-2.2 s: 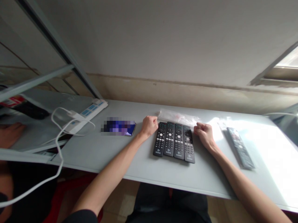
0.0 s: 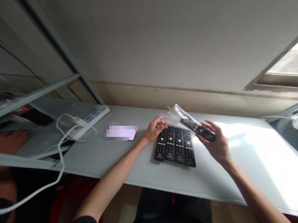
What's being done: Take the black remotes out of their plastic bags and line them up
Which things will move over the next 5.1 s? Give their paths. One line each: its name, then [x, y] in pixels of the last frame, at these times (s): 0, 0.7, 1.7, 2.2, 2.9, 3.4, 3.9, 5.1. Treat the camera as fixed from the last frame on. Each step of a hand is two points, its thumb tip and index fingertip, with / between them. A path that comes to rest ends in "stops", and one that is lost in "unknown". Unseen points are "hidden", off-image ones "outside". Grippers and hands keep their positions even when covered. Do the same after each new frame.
black remote control: [198, 128] [179, 125] [180, 116] [169, 118] [167, 126] [163, 115] [160, 114] [182, 125]
clear plastic bag: [191, 124] [175, 124] [193, 110] [203, 111] [180, 121] [188, 119] [181, 122] [178, 120]
left hand: [168, 124]/[168, 120] [168, 122]/[167, 123] [165, 122]/[168, 121] [166, 122]/[165, 124] [166, 129]/[163, 131] [162, 117]/[158, 122] [161, 115]/[159, 118] [179, 132]/[176, 129]
right hand: [196, 135]/[205, 120] [194, 122]/[189, 126] [200, 98]/[193, 104] [228, 100]/[224, 100] [194, 121]/[191, 115] [199, 119]/[197, 122] [182, 119]/[181, 117] [186, 126]/[182, 130]

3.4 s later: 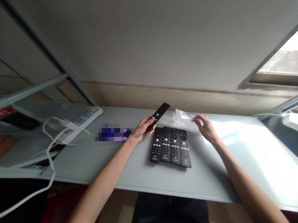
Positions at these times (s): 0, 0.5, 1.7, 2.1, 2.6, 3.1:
black remote control: [158, 116] [154, 114] [177, 126] [197, 144] [192, 150] [193, 150]
clear plastic bag: [183, 119] [176, 122] [173, 120] stops
left hand: [156, 118]/[153, 123] [156, 116]/[154, 119] [174, 133]/[171, 130] [177, 145]/[182, 137] [175, 151]/[181, 139] [159, 121]/[158, 115]
right hand: [195, 119]/[193, 122] [177, 119]/[177, 117] [180, 127]/[177, 131] [193, 132]/[202, 141] [186, 139]/[199, 152] [192, 122]/[194, 119]

